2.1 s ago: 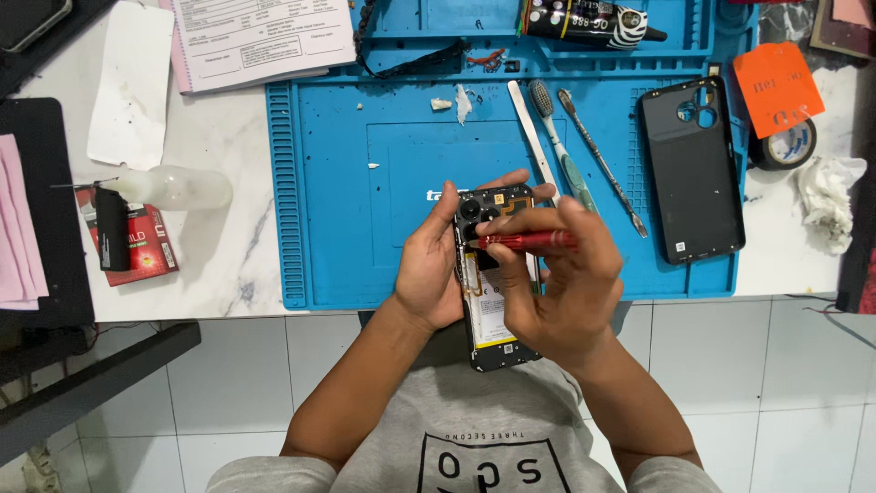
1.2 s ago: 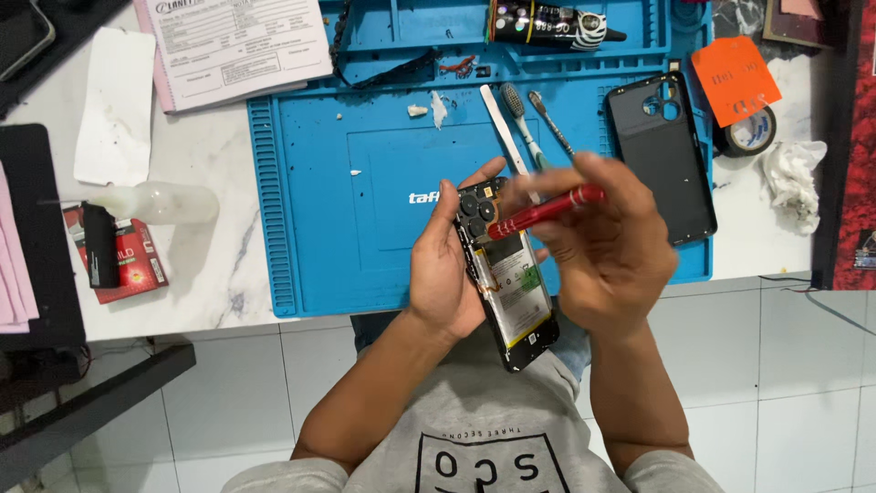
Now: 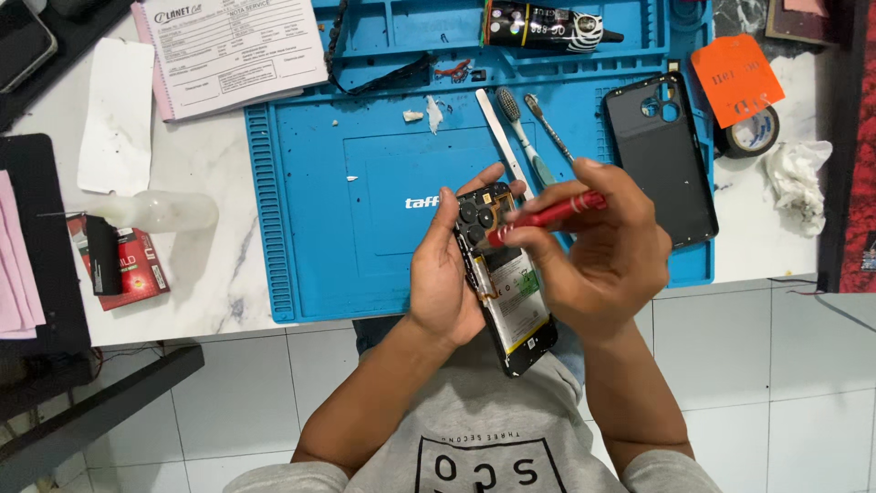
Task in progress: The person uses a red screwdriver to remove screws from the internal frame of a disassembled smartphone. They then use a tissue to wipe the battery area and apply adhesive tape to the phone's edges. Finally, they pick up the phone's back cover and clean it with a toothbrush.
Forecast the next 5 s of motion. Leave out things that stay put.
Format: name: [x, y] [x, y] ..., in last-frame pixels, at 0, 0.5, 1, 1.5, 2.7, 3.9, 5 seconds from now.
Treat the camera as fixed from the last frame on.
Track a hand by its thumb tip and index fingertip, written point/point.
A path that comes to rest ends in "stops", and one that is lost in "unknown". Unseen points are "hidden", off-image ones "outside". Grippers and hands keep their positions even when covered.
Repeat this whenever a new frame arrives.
opened smartphone: [506, 281] [507, 279] [507, 280] [507, 279] [508, 280] [505, 280] [498, 304]
red screwdriver: [542, 218] [542, 220] [544, 223] [541, 222] [543, 231] [540, 236] [607, 182]
left hand: [446, 196]/[502, 175] [442, 195]/[497, 174] [442, 195]/[500, 174] [445, 192]/[500, 175] [448, 195]/[502, 176] [443, 196]/[501, 177] [434, 251]/[522, 199]
right hand: [508, 228]/[581, 173] [508, 246]/[584, 175] [522, 238]/[592, 183] [508, 236]/[582, 180] [505, 247]/[575, 191] [524, 249]/[585, 209] [586, 175]/[661, 155]

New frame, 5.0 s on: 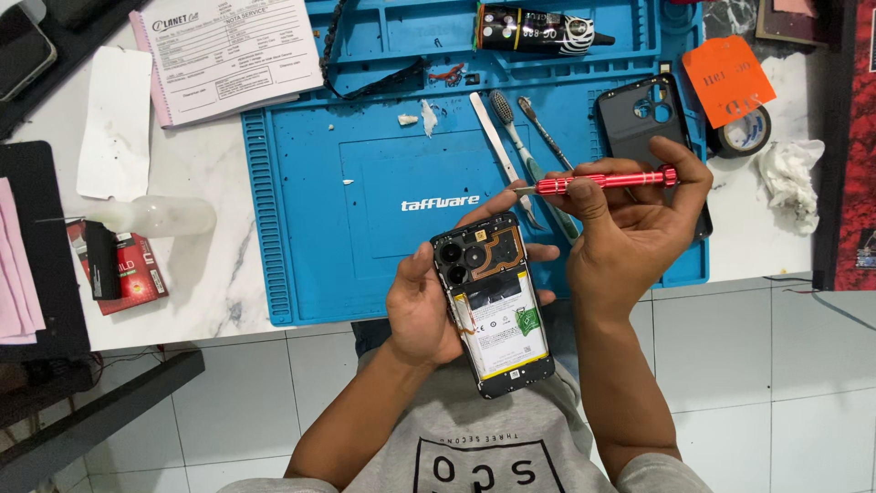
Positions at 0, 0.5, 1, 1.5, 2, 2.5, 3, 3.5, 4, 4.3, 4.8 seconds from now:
opened smartphone: [493, 304] [491, 301] [493, 299] [491, 302] [483, 302] [483, 301] [479, 299] [482, 295] [477, 280] stops
red screwdriver: [600, 182] [601, 185] [597, 192] [592, 201] [601, 201] [598, 205] [597, 198] [602, 183] [593, 203] [537, 225] [519, 237]
left hand: [428, 252]/[516, 200] [426, 250]/[515, 200] [431, 243]/[514, 198] [424, 236]/[508, 197] [414, 243]/[505, 200] [416, 242]/[507, 201] [428, 248]/[510, 202] [426, 240]/[510, 198] [420, 212]/[489, 179] stops
right hand: [578, 175]/[652, 155] [573, 177]/[658, 160] [565, 185]/[655, 170] [560, 197]/[656, 185] [572, 194]/[666, 183] [573, 201]/[668, 176] [555, 207]/[671, 153] [560, 191]/[691, 142] [553, 210]/[693, 160] [497, 247]/[588, 189] [483, 257]/[565, 208]

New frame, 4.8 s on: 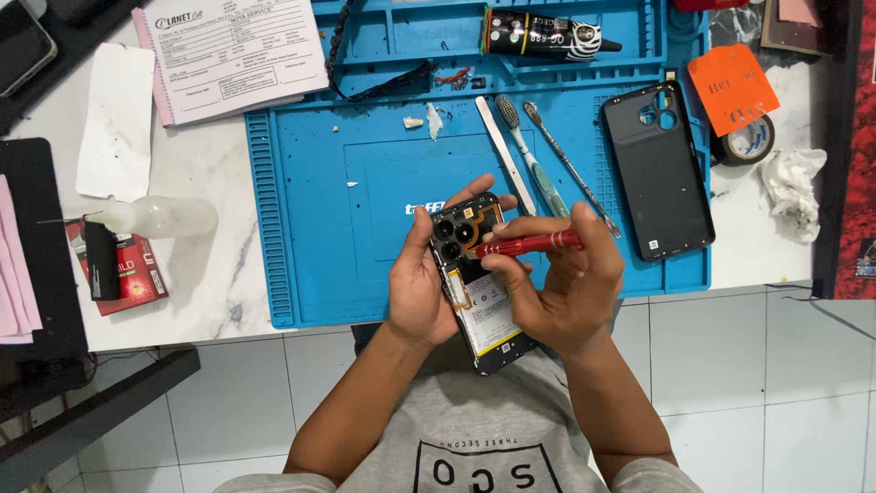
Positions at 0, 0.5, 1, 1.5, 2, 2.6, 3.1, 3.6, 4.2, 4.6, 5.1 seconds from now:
opened smartphone: [483, 283] [494, 286] stops
red screwdriver: [528, 244] [534, 248] [544, 246] [549, 240] [535, 235] [532, 240] [639, 239] [795, 208] [773, 147] [758, 149] [756, 159]
left hand: [422, 212]/[491, 185] [432, 213]/[495, 187] [433, 217]/[492, 184] [440, 213]/[501, 189] [436, 212]/[497, 182] [434, 212]/[496, 183] [436, 214]/[506, 188] [438, 210]/[505, 191] [439, 209]/[503, 191] [435, 209]/[502, 191] [431, 213]/[503, 192]
right hand: [491, 262]/[576, 217] [497, 266]/[583, 224] [507, 263]/[583, 198] [507, 266]/[564, 213] [509, 260]/[580, 202] [519, 256]/[585, 210] [580, 254]/[716, 221] [737, 209]/outside [707, 160]/[833, 125] [698, 159]/[811, 124] [698, 159]/[839, 137]

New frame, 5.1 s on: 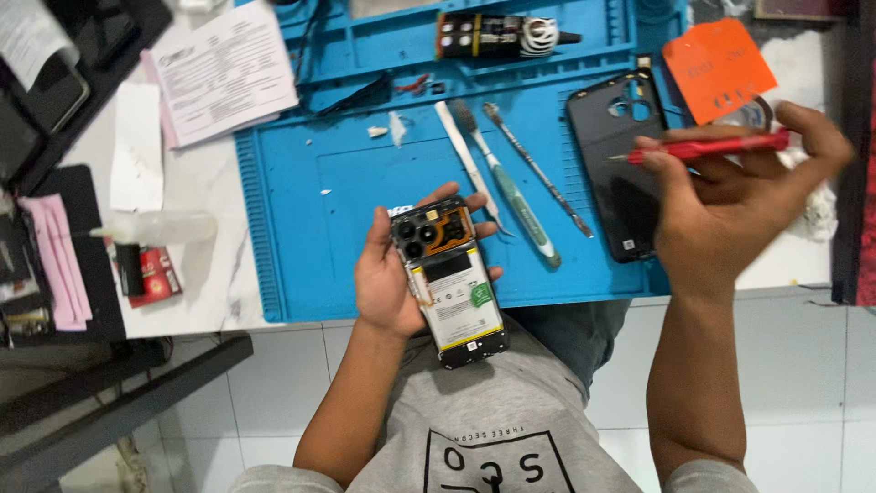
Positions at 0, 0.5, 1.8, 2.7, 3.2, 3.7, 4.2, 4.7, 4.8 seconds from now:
red screwdriver: [702, 148] [504, 199] [469, 200] [447, 233] [494, 247] [498, 249] [500, 245] [491, 254] [488, 253]
left hand: [384, 216]/[457, 191] [382, 207]/[453, 186] [389, 209]/[448, 193] [391, 216]/[451, 197] [396, 218]/[456, 193] [404, 217]/[463, 193] stops
right hand: [652, 149]/[776, 121] [455, 218]/[525, 160] [425, 219]/[476, 155] [407, 264]/[433, 204] [466, 284]/[485, 239] [475, 287]/[475, 224] [472, 285]/[478, 224] [464, 271]/[475, 251] [469, 280]/[476, 248]

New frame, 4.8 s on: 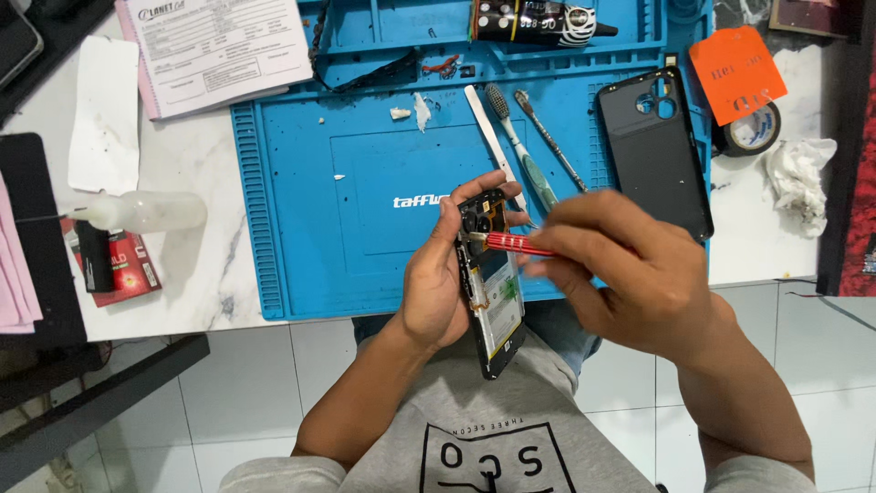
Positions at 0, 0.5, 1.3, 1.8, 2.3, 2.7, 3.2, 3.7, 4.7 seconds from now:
opened smartphone: [491, 282] [444, 256] [518, 259] [598, 279] [594, 296] [550, 307] [557, 312] [554, 316] [537, 320]
red screwdriver: [534, 246] [551, 189] [482, 206] [445, 215] stops
crumpled white tissue: [799, 182] [799, 182] [802, 168] [778, 185] [684, 262] [592, 241] [578, 249] [567, 253] [552, 252]
left hand: [447, 206]/[501, 183] [351, 198]/[419, 161] [432, 184]/[525, 162] [543, 190]/[636, 196] [552, 209]/[640, 208] [514, 230]/[591, 221] [516, 235]/[601, 231] [513, 231]/[600, 234] [512, 227]/[573, 256]
right hand: [531, 274]/[540, 241] [560, 205]/[570, 205] [790, 196]/[817, 184] [789, 198]/[793, 199] [719, 265]/[756, 257] [567, 275]/[548, 243] [624, 269]/[602, 245] [584, 269]/[569, 245] [552, 283]/[553, 252]

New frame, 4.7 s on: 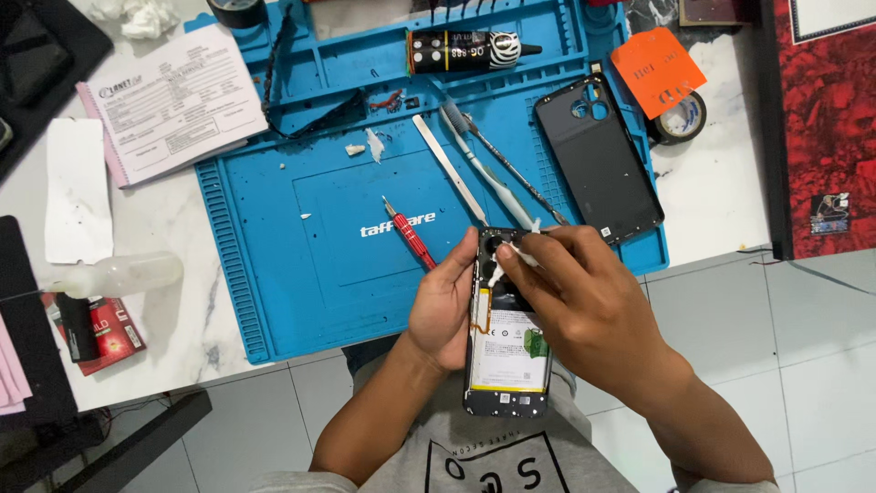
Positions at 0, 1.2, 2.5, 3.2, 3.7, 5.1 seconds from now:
opened smartphone: [509, 323] [502, 324] [506, 327] [491, 309] [485, 302] [435, 272]
crumpled white tissue: [512, 256] [569, 246] [497, 251] [526, 234] [523, 229] hidden
left hand: [474, 238]/[532, 257] [458, 236]/[539, 241] [467, 239]/[520, 251] [443, 226]/[520, 231] [430, 218]/[511, 206] [354, 229]/[421, 190]
right hand: [514, 286]/[508, 256] [576, 261]/[523, 248] [508, 267]/[485, 247] [552, 260]/[522, 242] [558, 250]/[550, 248] [469, 253]/[484, 279]

